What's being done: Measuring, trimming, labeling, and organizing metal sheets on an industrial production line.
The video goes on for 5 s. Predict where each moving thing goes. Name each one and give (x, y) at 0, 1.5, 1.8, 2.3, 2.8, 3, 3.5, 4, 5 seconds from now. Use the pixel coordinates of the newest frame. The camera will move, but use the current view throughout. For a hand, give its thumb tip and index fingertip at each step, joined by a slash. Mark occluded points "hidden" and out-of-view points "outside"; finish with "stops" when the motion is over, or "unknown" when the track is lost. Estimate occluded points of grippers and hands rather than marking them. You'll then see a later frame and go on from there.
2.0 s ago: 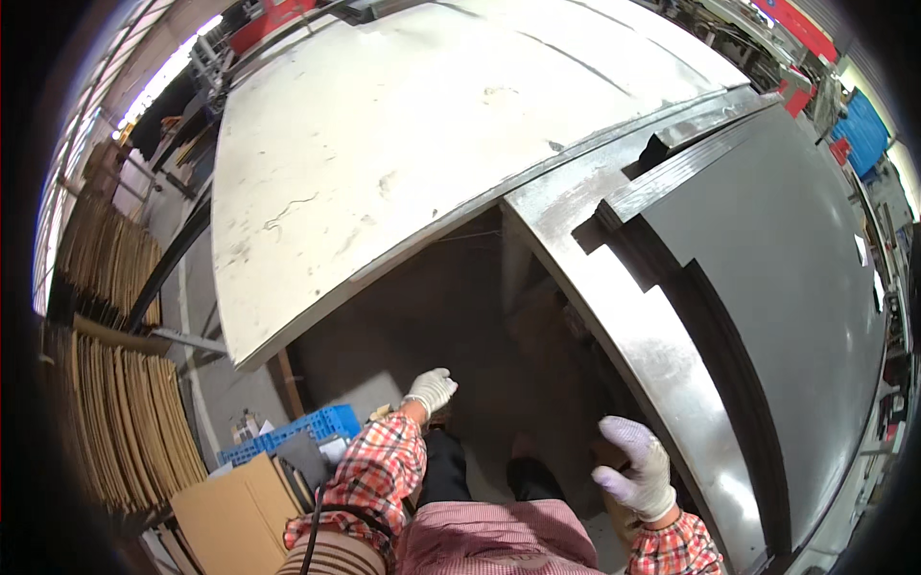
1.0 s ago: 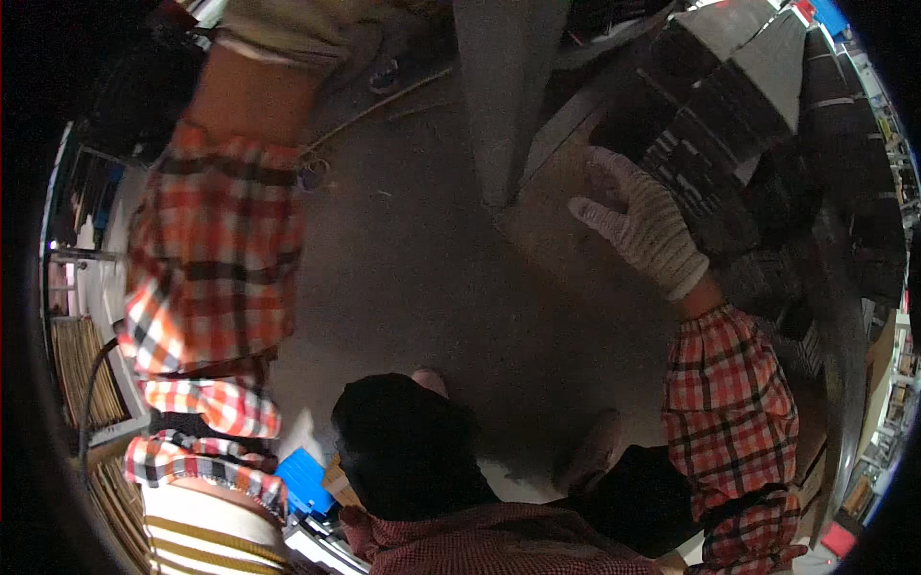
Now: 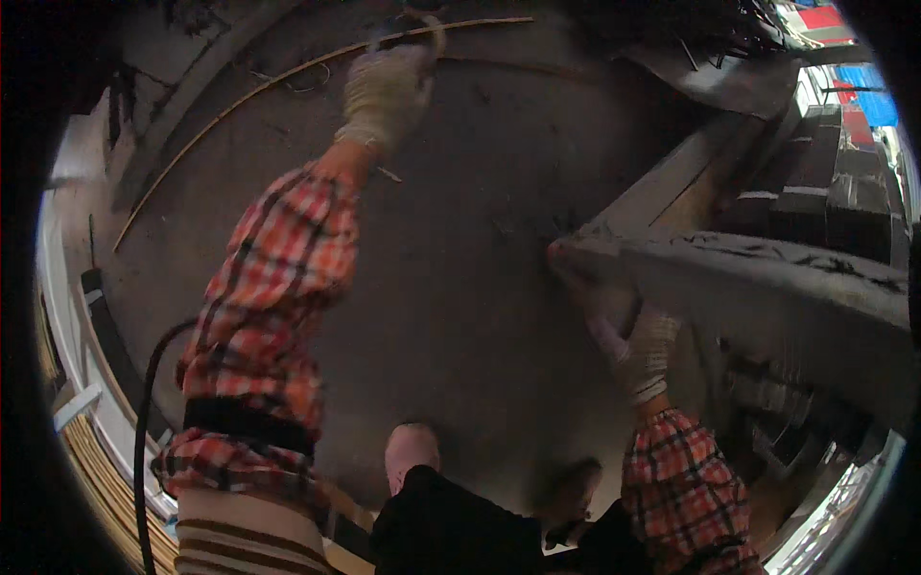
long thin yellow strip: (273, 82) (402, 43) (439, 92) (502, 189) (409, 28) (270, 38) hidden hidden hidden
bunch of short scrap strips: (417, 32) (249, 105) hidden hidden hidden hidden hidden hidden hidden
left hand: (417, 72)/(409, 60) (255, 154)/(235, 134) unknown
right hand: (588, 327)/(636, 290) (592, 316)/(606, 290) (578, 338)/(578, 313) (569, 327)/(575, 294) (642, 428)/(655, 362) (653, 423)/(664, 359) (681, 472)/(690, 415) (781, 565)/(821, 532) (724, 572)/(747, 543)

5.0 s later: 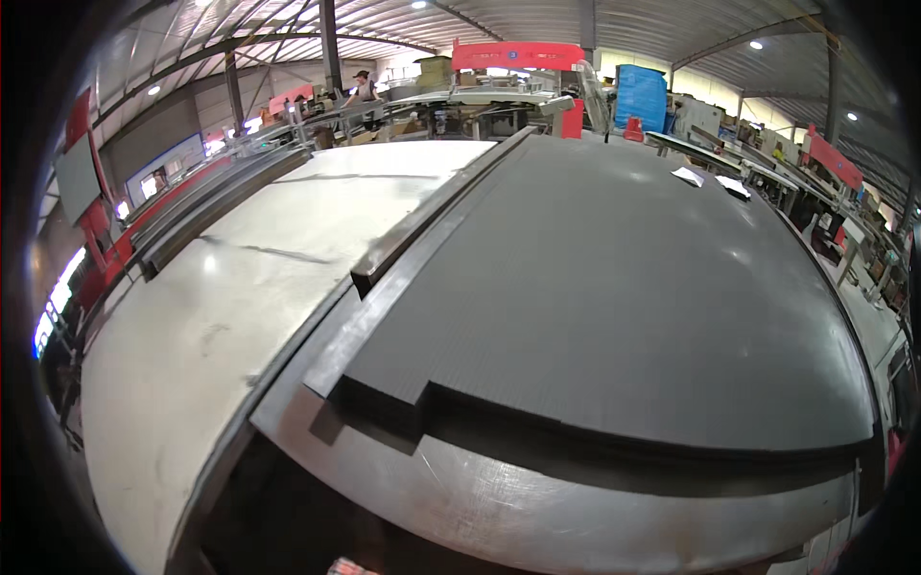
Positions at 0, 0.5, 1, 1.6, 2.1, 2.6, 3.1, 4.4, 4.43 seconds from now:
left hand: (411, 540)/(417, 536) outside outside (262, 500)/(329, 486) (322, 535)/(398, 509) (286, 549)/(372, 519) (304, 550)/(382, 517) (326, 549)/(395, 526) (333, 547)/(401, 524)
right hand: outside/(647, 550) outside unknown

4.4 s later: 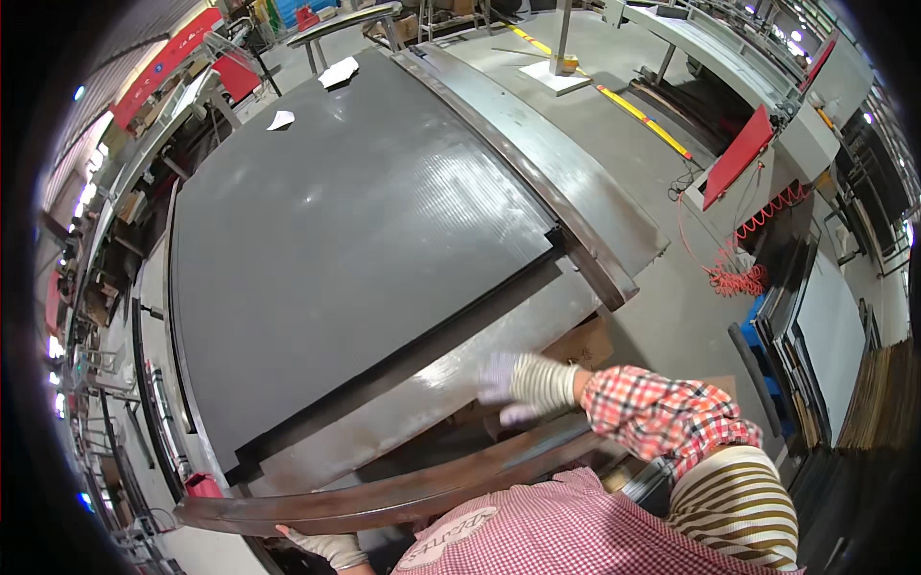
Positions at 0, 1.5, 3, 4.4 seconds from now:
rusty square metal bar: (424, 490) (423, 493) (405, 430) (393, 357)
stack of large dark gray sheets: (338, 237) (331, 230) (308, 251) (338, 224)
left hand: (280, 528)/(293, 496) (303, 538)/(309, 506) (230, 516)/(237, 506) (200, 458)/(203, 452)
right hand: (505, 414)/(498, 393) (585, 268)/(590, 208) (634, 219)/(634, 218) (636, 187)/(636, 196)

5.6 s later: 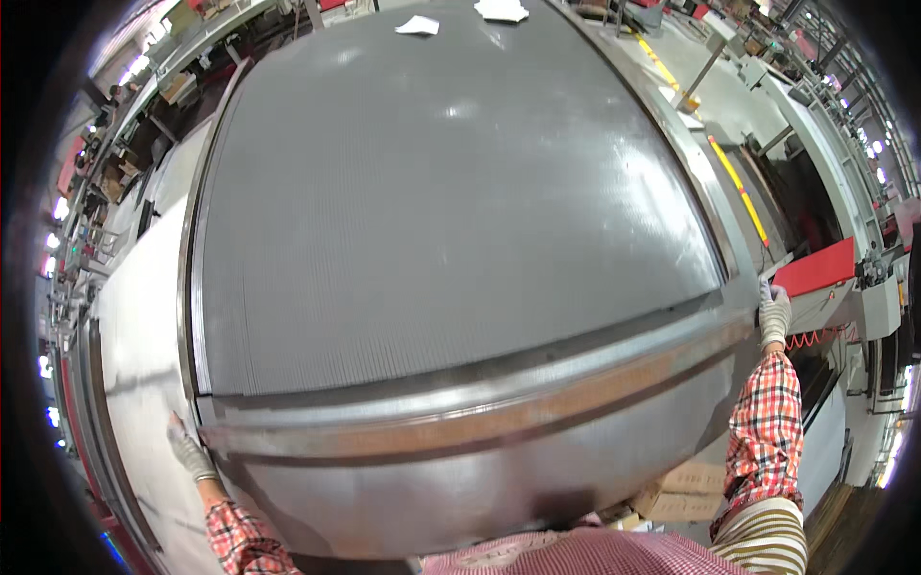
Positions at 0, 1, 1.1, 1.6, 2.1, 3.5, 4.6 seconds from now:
rusty square metal bar: (497, 418) (597, 430) (597, 430) (457, 424) (433, 412) (544, 463) (593, 499)
stack of large dark gray sheets: (439, 172) (429, 180) (421, 189) (393, 171) (375, 202) (461, 214) (414, 181)
left hand: (178, 420)/(175, 413) (202, 354)/(194, 350) (206, 367)/(197, 362) (210, 427)/(208, 430) (197, 428)/(205, 422) (199, 476)/(204, 460) (401, 524)/(409, 504)
right hand: (763, 281)/(772, 285) (675, 206)/(699, 207) (673, 213)/(699, 216) (733, 286)/(730, 295) (757, 289)/(751, 282) (777, 314)/(760, 310) (773, 432)/(763, 422)

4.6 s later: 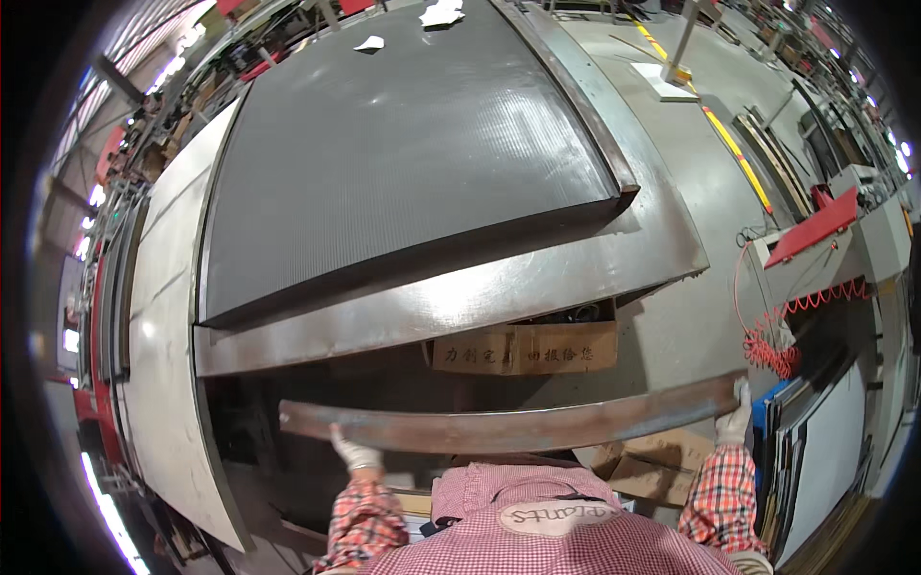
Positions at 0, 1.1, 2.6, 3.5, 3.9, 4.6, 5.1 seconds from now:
bundle of paper slips: (442, 13) (442, 13) (442, 13) (442, 13) (442, 13) (421, 51) (419, 11)
left hand: (335, 424)/(350, 412) (513, 272)/(502, 275) (611, 233)/(610, 238) (477, 17)/(463, 20) (446, 28)/(437, 34) (432, 64)/(424, 70) (428, 29)/(432, 33)
right hand: (752, 385)/(741, 375) (719, 334)/(716, 338) (722, 127)/(726, 130) outside/(496, 1) (424, 6)/(433, 22) (416, 49)/(420, 55) (408, 7)/(407, 19)

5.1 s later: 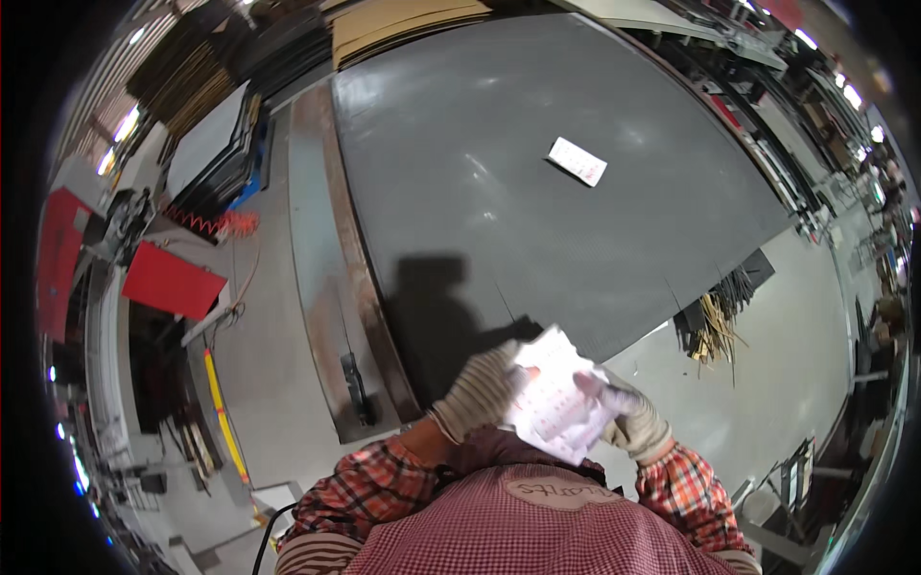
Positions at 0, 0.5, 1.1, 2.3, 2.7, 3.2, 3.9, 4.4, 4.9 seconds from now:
bundle of paper slips: (558, 395) (578, 401) (586, 383) (580, 369) (576, 372) (585, 386) (588, 402) (610, 395) (655, 383)
left hand: (533, 378)/(519, 364) (529, 365)/(530, 358) (490, 330)/(495, 323) (533, 337)/(539, 330) (534, 342)/(521, 319) (567, 349)/(556, 345) (566, 357)/(562, 350) (602, 349)/(591, 358) (568, 297)/(565, 273)
right hand: (595, 402)/(581, 369) (598, 408)/(585, 392) (615, 394)/(599, 375) (600, 374)/(589, 352) (600, 375)/(586, 356) (599, 400)/(590, 372) (607, 405)/(592, 383) (623, 411)/(607, 384) (671, 384)/(656, 365)

